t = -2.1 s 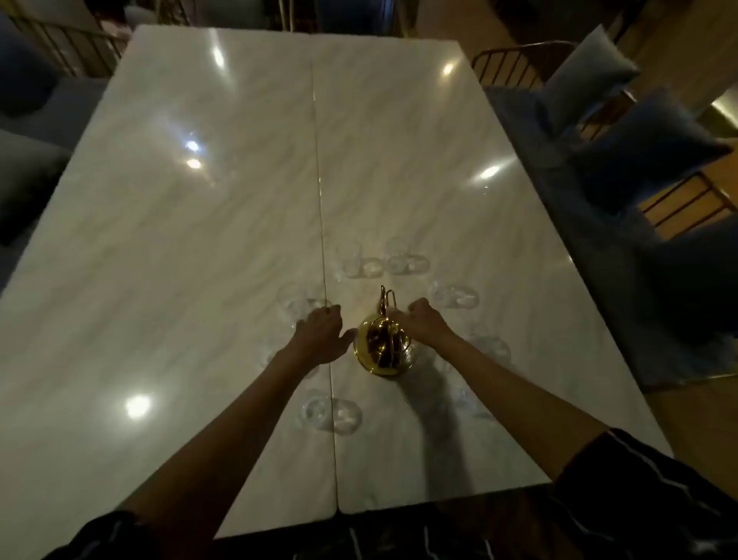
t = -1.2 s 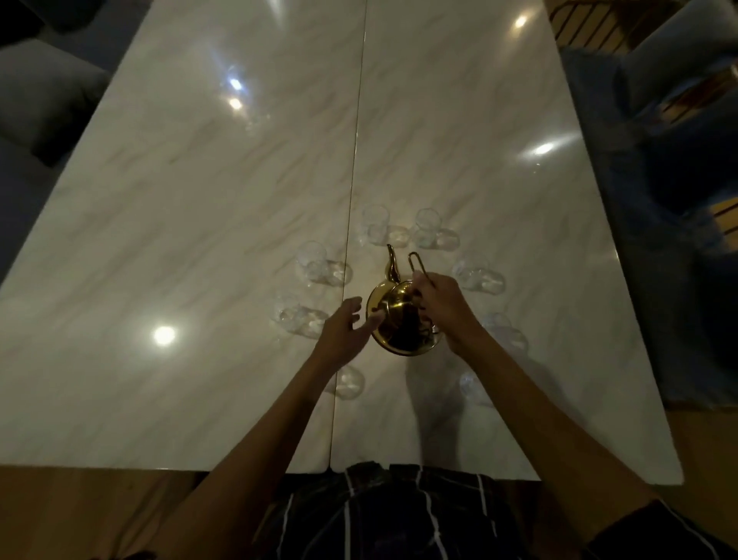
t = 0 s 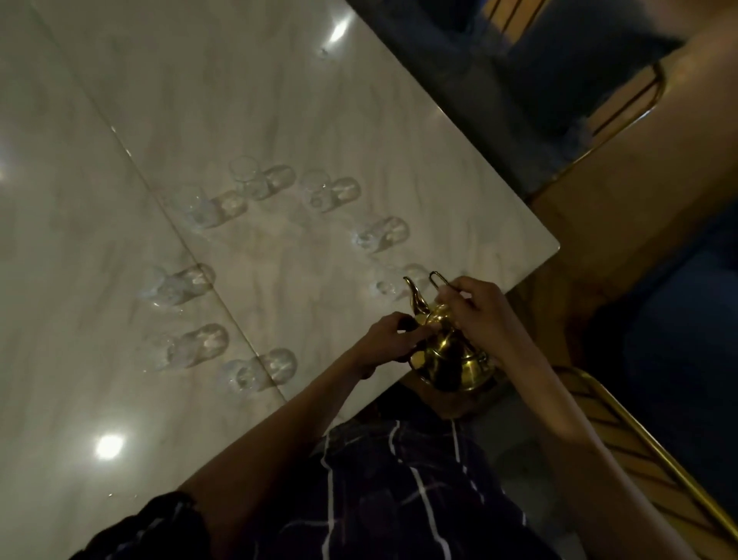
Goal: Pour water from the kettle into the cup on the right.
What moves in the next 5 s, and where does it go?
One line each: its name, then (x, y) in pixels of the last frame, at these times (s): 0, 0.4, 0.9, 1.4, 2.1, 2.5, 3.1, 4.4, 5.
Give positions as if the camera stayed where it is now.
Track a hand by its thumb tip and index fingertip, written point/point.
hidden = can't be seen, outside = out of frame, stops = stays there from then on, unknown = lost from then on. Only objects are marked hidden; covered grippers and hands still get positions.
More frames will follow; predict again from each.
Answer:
golden kettle: (451, 350) (467, 352) (471, 348) (475, 344) stops
left hand: (440, 322)/(424, 334) (454, 321)/(441, 338) (454, 317)/(443, 338) (458, 314)/(445, 338) (466, 316)/(451, 338) stops
right hand: (441, 285)/(435, 299) (454, 283)/(448, 296) (455, 277)/(447, 288) (456, 274)/(449, 285) (462, 276)/(455, 287) (460, 276)/(453, 286) (460, 275)/(452, 285) (461, 277)/(454, 287) (463, 279)/(455, 291)

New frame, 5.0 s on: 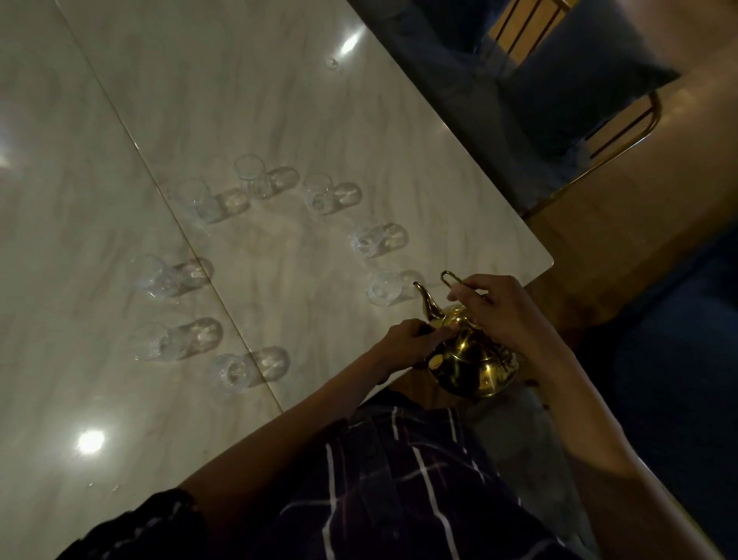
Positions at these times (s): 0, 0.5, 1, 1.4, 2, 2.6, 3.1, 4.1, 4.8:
golden kettle: (469, 353) (456, 346) (450, 303) (448, 266) (449, 261) (457, 261) stops
left hand: (456, 323)/(441, 343) (445, 321)/(429, 333) (436, 283)/(425, 294) (432, 242)/(422, 259) (429, 237)/(426, 261) (438, 232)/(432, 260) (432, 235)/(428, 260) (437, 230)/(431, 253) (439, 230)/(433, 256)
right hand: (457, 283)/(449, 295) (448, 286)/(439, 296) (439, 240)/(437, 251) (424, 199)/(423, 209) (420, 193)/(420, 203) (426, 192)/(427, 202) (425, 187)/(425, 195) stops

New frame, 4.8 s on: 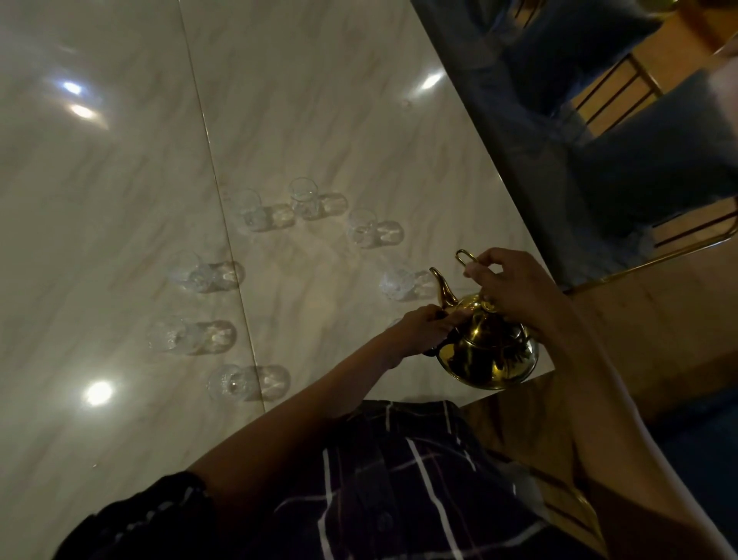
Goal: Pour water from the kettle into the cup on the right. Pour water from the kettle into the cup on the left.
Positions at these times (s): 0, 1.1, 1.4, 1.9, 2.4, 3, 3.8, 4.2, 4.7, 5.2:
golden kettle: (485, 341) (483, 337) (484, 338) (484, 337) (483, 337) (455, 333) (426, 268) (427, 248) (431, 243) (437, 245)
left hand: (469, 305)/(457, 326) (467, 304)/(457, 327) (467, 304)/(456, 327) (468, 303)/(458, 327) (466, 304)/(455, 325) (443, 312)/(434, 315) (416, 304)/(410, 234) (420, 285)/(407, 221) (424, 279)/(411, 215) (431, 281)/(416, 217)
right hand: (468, 262)/(467, 270) (464, 259)/(464, 267) (464, 258)/(463, 266) (465, 257)/(464, 265) (464, 258)/(463, 267) (453, 265)/(449, 275) (405, 189)/(405, 201) (397, 176)/(396, 189) (402, 168)/(402, 182) (405, 169)/(404, 182)

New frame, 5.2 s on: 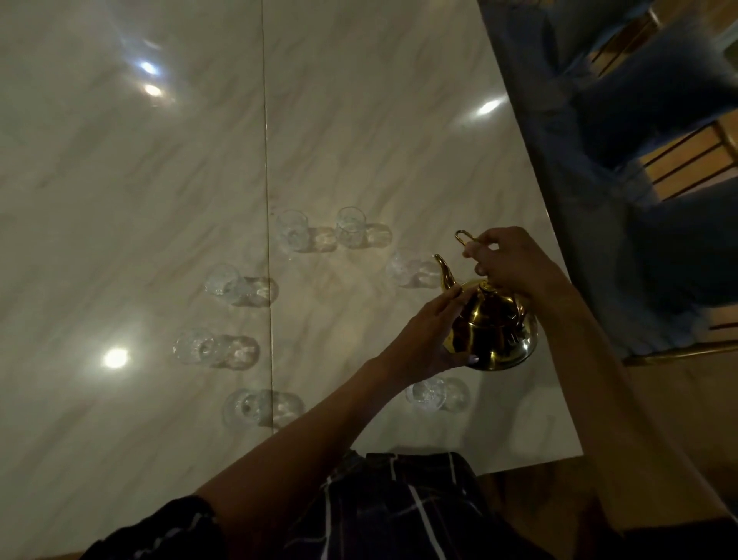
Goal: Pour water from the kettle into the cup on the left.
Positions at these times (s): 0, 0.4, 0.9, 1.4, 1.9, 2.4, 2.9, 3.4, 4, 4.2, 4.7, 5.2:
golden kettle: (488, 323) (489, 324) (490, 324) (492, 323) (495, 323) (498, 325) (496, 325) (498, 323) (498, 322) (497, 322) (487, 319) (477, 312)
left hand: (474, 357)/(469, 285) (476, 359)/(470, 285) (477, 359)/(470, 285) (480, 360)/(470, 286) (481, 359)/(474, 286) (485, 360)/(476, 285) (485, 360)/(478, 285) (485, 358)/(479, 284) (484, 357)/(478, 283) (484, 356)/(476, 283) (470, 353)/(461, 285) (464, 347)/(453, 282)

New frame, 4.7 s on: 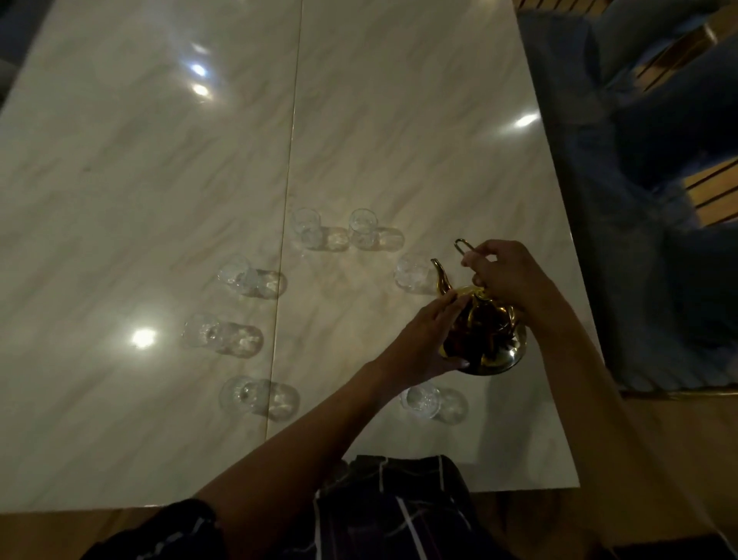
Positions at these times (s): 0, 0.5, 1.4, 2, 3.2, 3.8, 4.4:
golden kettle: (482, 329) (473, 322) (404, 266) (401, 263) (412, 252) stops
left hand: (463, 363)/(460, 293) (458, 356)/(452, 289) (392, 300)/(386, 238) (389, 296)/(390, 236) (400, 287)/(398, 223) stops
right hand: (468, 249)/(463, 261) (456, 253)/(454, 262) (382, 194)/(383, 203) (383, 190)/(382, 200) (389, 175)/(387, 185) stops

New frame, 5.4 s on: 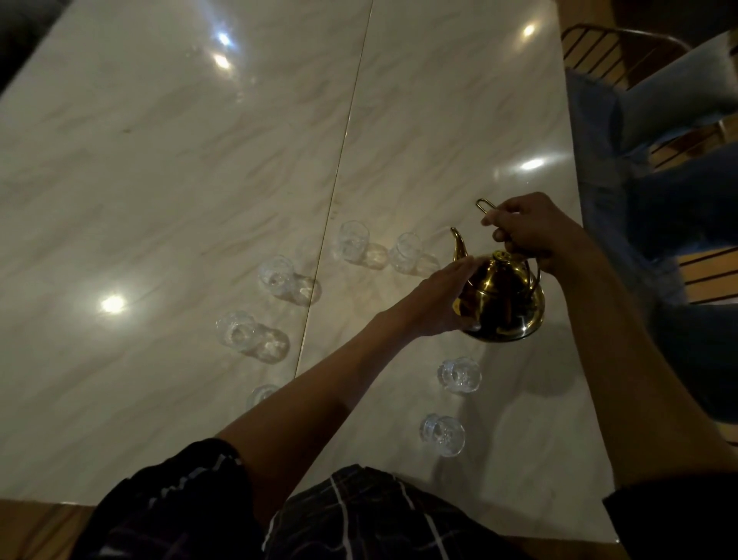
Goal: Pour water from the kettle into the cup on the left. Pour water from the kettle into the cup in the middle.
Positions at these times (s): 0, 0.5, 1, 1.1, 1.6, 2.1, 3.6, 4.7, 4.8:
golden kettle: (498, 296) (497, 295) (499, 293) (499, 293) (497, 294) (481, 295) (410, 283) (429, 274) (429, 274)
left hand: (477, 327)/(482, 261) (474, 325)/(479, 261) (477, 326)/(482, 260) (477, 326)/(482, 260) (473, 326)/(479, 260) (457, 327)/(465, 263) (394, 316)/(391, 250) (415, 310)/(407, 237) (415, 309)/(409, 237)
right hand: (490, 214)/(482, 225) (485, 212)/(480, 221) (489, 211)/(482, 219) (489, 211)/(482, 219) (487, 215)/(480, 222) (481, 222)/(474, 227) (391, 210)/(389, 214) (407, 190)/(403, 197) (406, 190)/(403, 198)

